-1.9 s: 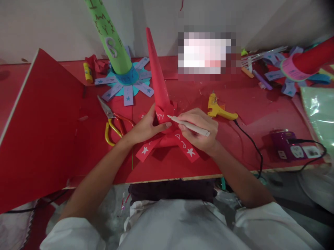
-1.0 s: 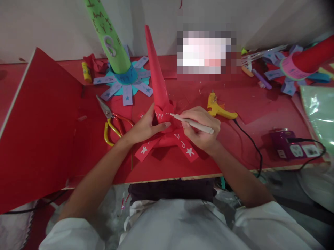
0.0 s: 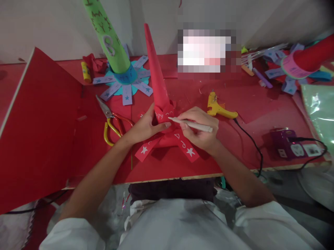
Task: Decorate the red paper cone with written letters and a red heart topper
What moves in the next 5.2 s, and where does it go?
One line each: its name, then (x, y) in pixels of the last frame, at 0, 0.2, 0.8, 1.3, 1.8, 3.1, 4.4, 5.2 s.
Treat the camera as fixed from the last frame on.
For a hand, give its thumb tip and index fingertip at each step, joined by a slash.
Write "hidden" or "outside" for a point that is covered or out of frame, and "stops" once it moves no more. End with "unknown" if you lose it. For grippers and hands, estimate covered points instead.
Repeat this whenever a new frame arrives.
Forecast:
red paper cone with white-lettered star tabs: (161, 96) (161, 96) (161, 95) (160, 98) (167, 92) (160, 90) (169, 94) (169, 94)
white marker pen: (190, 124) (189, 123) (201, 116) (197, 110) (188, 113) (186, 109) (184, 127) (180, 127)
left hand: (172, 125)/(169, 104) (172, 125)/(169, 104) (173, 124)/(169, 102) (172, 127)/(167, 103) (169, 122)/(164, 93) unknown
right hand: (181, 122)/(176, 122) (180, 121)/(176, 122) (191, 114)/(184, 108) (187, 108)/(181, 102) (180, 111)/(176, 109) (177, 116)/(173, 110) (177, 128)/(169, 122) (174, 127)/(165, 123)

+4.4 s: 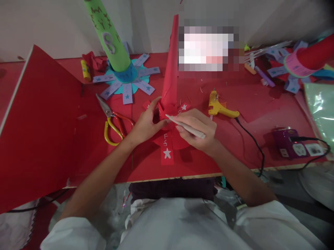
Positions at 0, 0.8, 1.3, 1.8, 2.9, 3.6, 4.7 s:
white marker pen: (186, 126) (182, 127) (185, 127) (188, 127) (190, 126) (192, 127) (196, 103)
left hand: (172, 122)/(166, 97) (173, 122)/(167, 97) (173, 122)/(167, 97) (174, 121)/(167, 97) (175, 121)/(167, 98) (174, 121)/(167, 98) (173, 120)/(167, 105)
right hand: (178, 127)/(170, 121) (176, 127)/(166, 122) (177, 126)/(170, 122) (179, 125)/(173, 122) (183, 123)/(175, 119) (183, 122)/(177, 121) (184, 109)/(183, 105)

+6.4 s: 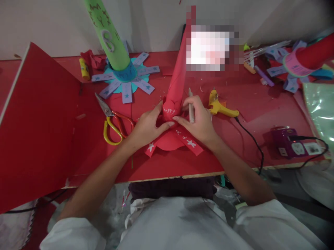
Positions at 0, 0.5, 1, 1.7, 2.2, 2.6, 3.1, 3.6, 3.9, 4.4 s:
red paper cone with white-lettered star tabs: (175, 92) (171, 91) (171, 92) (163, 94) (167, 91) (175, 97) (169, 104) (167, 100) (171, 102) (182, 107)
white marker pen: (191, 106) (188, 107) (187, 108) (212, 103) (190, 107) (194, 109) (186, 108) (184, 106) (188, 103) (199, 99)
left hand: (175, 123)/(170, 107) (173, 122)/(169, 103) (178, 126)/(170, 104) (175, 124)/(170, 106) (175, 124)/(166, 97) (175, 123)/(169, 95) (171, 119)/(167, 95) (172, 119)/(168, 100) (169, 111)/(171, 85) (191, 123)/(202, 108)
right hand: (171, 118)/(182, 108) (174, 118)/(178, 109) (170, 122)/(178, 112) (212, 99)/(195, 98) (181, 111)/(177, 106) (184, 109)/(178, 101) (176, 114)/(173, 102) (173, 113)/(172, 102) (179, 108)/(175, 99) (190, 100)/(186, 92)

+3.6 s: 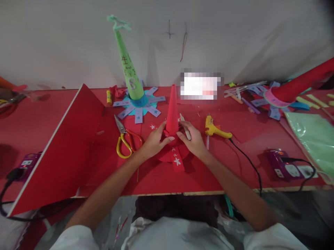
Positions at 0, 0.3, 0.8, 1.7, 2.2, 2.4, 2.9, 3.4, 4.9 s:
red paper cone with white-lettered star tabs: (172, 122) (175, 124) (183, 129) (182, 128) (183, 128) (182, 129) (181, 130) (181, 129) (180, 114)
white marker pen: (185, 127) (188, 125) (197, 123) (196, 122) (194, 124) (193, 125) (192, 126) (192, 126) (221, 123)
green paper cone with star topper and blue base: (130, 76) (130, 76) (130, 76) (130, 76) (127, 72) (128, 70) (129, 71) hidden (136, 76)
left hand: (175, 137)/(172, 122) (173, 131)/(175, 112) (189, 140)/(197, 130) (153, 78)/(147, 77) (144, 85)/(127, 74) (142, 84)/(129, 73) (143, 85)/(133, 76) unknown
right hand: (176, 132)/(176, 124) (181, 129)/(178, 122) (189, 123)/(187, 117) (189, 123)/(186, 118) (188, 124)/(183, 119) (186, 125)/(182, 120) (184, 127)/(180, 122) (184, 127)/(181, 121) (213, 120)/(211, 114)

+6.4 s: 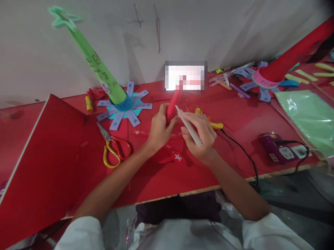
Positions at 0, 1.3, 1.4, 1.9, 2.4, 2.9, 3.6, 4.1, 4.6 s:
white marker pen: (189, 126) (187, 126) (187, 127) (188, 127) (198, 128) (206, 127) (198, 127) (192, 127) (195, 127)
left hand: (178, 116)/(173, 112) (177, 115)/(172, 112) (177, 115)/(173, 112) (177, 115)/(173, 111) (179, 113)/(173, 110) (176, 122)/(175, 117) (181, 122)/(175, 114) (183, 123)/(180, 114) (184, 123)/(179, 113)
right hand: (182, 129)/(181, 115) (181, 128)/(179, 116) (181, 129)/(179, 116) (182, 130)/(180, 118) (192, 129)/(191, 117) (199, 128)/(202, 115) (191, 130)/(193, 118) (186, 129)/(184, 118) (188, 128)/(185, 118)

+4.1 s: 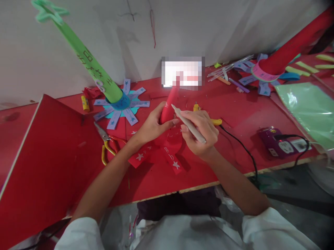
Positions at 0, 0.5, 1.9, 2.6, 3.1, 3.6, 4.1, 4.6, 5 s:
red paper cone with white-lettered star tabs: (166, 117) (166, 116) (160, 111) (151, 112) (158, 115) (166, 114) (153, 116) (162, 109) (161, 110)
white marker pen: (189, 124) (191, 124) (196, 126) (208, 117) (208, 115) (209, 116) (205, 116) stops
left hand: (180, 120)/(177, 111) (181, 120)/(176, 110) (172, 114)/(167, 106) (166, 125)/(164, 109) (170, 117)/(162, 115) (173, 118)/(166, 116) (161, 127)/(164, 118) (174, 113)/(165, 101) (171, 114)/(169, 101)
right hand: (182, 126)/(179, 115) (185, 125)/(182, 115) (190, 124)/(186, 116) (203, 114)/(199, 106) (203, 114)/(200, 104) (204, 114)/(202, 106) (200, 116)/(197, 107) stops

